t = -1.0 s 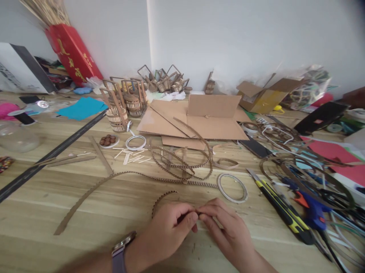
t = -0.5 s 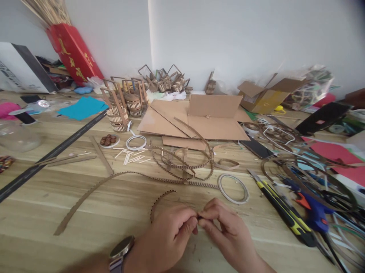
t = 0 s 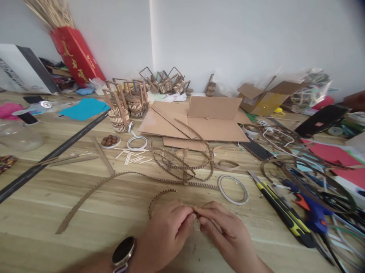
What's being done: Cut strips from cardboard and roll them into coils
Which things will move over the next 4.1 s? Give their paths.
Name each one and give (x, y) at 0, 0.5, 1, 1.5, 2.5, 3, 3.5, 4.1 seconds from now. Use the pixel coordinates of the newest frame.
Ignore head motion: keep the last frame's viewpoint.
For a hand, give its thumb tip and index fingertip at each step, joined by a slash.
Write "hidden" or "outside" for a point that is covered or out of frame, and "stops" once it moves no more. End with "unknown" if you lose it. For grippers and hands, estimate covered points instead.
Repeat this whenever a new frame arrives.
short corrugated cardboard strip: (151, 203) (159, 199) (162, 198) (163, 196) stops
left hand: (192, 213)/(195, 223) (194, 218)/(198, 219) (195, 217)/(198, 220) (192, 220)/(198, 222) (193, 222)/(195, 231) (191, 219)/(197, 221) (187, 224)/(197, 229) (182, 229)/(194, 230)
right hand: (201, 217)/(192, 214) (200, 214)/(195, 216) (202, 216)/(197, 217) (200, 216)/(197, 221) (194, 219)/(197, 222) (198, 216)/(198, 222) (195, 217)/(206, 229) (197, 218)/(207, 232)

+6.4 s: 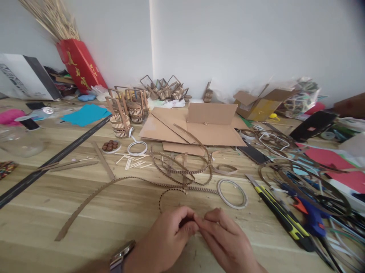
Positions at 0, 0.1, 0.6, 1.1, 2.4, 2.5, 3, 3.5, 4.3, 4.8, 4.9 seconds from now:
short corrugated cardboard strip: (160, 199) (161, 199) (163, 200) (158, 199) (159, 202) (157, 202) (154, 204) (156, 205) (151, 204) (142, 216) (142, 218)
left hand: (196, 223)/(201, 226) (198, 225)/(202, 225) (203, 225)/(205, 228) (202, 230)/(202, 232) (205, 232)/(206, 232) (204, 231)/(204, 233) (205, 230)/(200, 232) (208, 235)/(201, 232) (201, 223)/(199, 225) (206, 240)/(192, 229) (207, 240)/(193, 227)
right hand: (202, 227)/(192, 221) (203, 227)/(195, 225) (204, 226)/(200, 230) (204, 228)/(201, 232) (206, 228)/(200, 230) (204, 229)/(199, 230) (204, 231)/(193, 224) (203, 231)/(194, 228) (200, 229)/(195, 216) (202, 236)/(191, 227) (202, 236)/(190, 225)

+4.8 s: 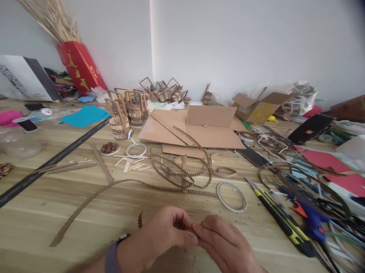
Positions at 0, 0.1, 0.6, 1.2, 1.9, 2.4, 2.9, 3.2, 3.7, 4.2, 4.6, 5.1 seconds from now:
short corrugated cardboard strip: (140, 221) (140, 222) (135, 223) (196, 240) (193, 227) (190, 228) (194, 236) (191, 230) (197, 241) (190, 228) (197, 239) (192, 229)
left hand: (205, 245)/(191, 233) (206, 246)/(191, 232) (196, 239)/(196, 230) (203, 256)/(202, 248) (201, 238)/(194, 236) (198, 241)/(194, 237) (201, 247)/(195, 248) (197, 238)/(190, 238) (206, 248)/(200, 249) (197, 236)/(188, 237) (205, 243)/(203, 245) (204, 238)/(193, 242)
right hand: (201, 241)/(189, 231) (201, 241)/(189, 230) (198, 234)/(191, 228) (198, 243)/(197, 243) (199, 232)/(193, 228) (198, 234)/(193, 235) (198, 240)/(195, 240) (197, 236)/(192, 234) (198, 242)/(196, 244) (195, 235)/(191, 234) (198, 237)/(195, 240) (196, 235)/(192, 234)

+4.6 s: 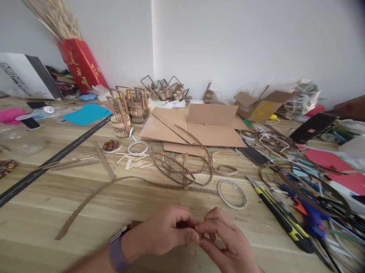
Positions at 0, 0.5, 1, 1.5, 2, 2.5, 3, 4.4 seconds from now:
short corrugated cardboard strip: (198, 234) (194, 225) (194, 225) (194, 223) (195, 227) (193, 224) (195, 219) (198, 228)
left hand: (207, 237)/(204, 240) (206, 233)/(194, 237) (206, 234)/(193, 234) (205, 229)/(195, 235) (207, 233)/(199, 236) (206, 231)/(190, 234) (199, 225)/(189, 228) (208, 235)/(194, 240)
right hand: (199, 232)/(196, 235) (198, 230)/(194, 229) (198, 231)/(194, 230) (199, 230)/(195, 230) (197, 231)/(194, 233) (196, 231)/(192, 230) (201, 225)/(196, 226) (197, 233)/(197, 235)

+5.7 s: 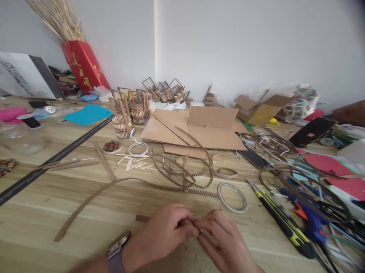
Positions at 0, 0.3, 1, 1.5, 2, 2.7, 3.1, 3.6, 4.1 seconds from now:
short corrugated cardboard strip: (193, 224) (192, 225) (200, 241) (192, 227) (192, 226) (194, 228) (200, 237) (201, 239) (192, 226)
left hand: (203, 230)/(197, 233) (196, 234)/(197, 235) (210, 244)/(200, 247) (207, 234)/(194, 239) (198, 234)/(196, 242) (208, 235)/(193, 238) (209, 243)/(195, 244) (208, 243)/(197, 246) (202, 237)/(193, 237)
right hand: (199, 229)/(195, 232) (198, 229)/(195, 232) (199, 241)/(201, 246) (196, 233)/(194, 234) (198, 230)/(195, 235) (198, 234)/(194, 232) (198, 238)/(195, 239) (196, 241)/(196, 241) (198, 232)/(194, 232)

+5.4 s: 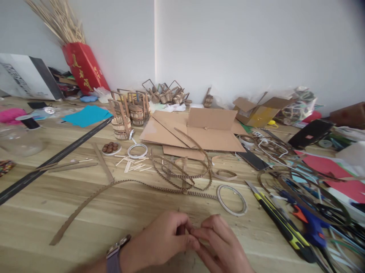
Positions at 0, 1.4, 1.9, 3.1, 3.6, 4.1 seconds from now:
short corrugated cardboard strip: (189, 231) (191, 235) (197, 248) (194, 243) (189, 235) (198, 245)
left hand: (200, 245)/(191, 243) (201, 251)/(192, 246) (208, 263)/(198, 259) (210, 260)/(191, 256) (206, 248)/(189, 247) (208, 258)/(196, 253)
right hand: (195, 239)/(191, 236) (195, 242)/(193, 244) (194, 253)/(195, 250) (192, 253)/(190, 248) (193, 241)/(190, 242) (193, 254)/(194, 246)

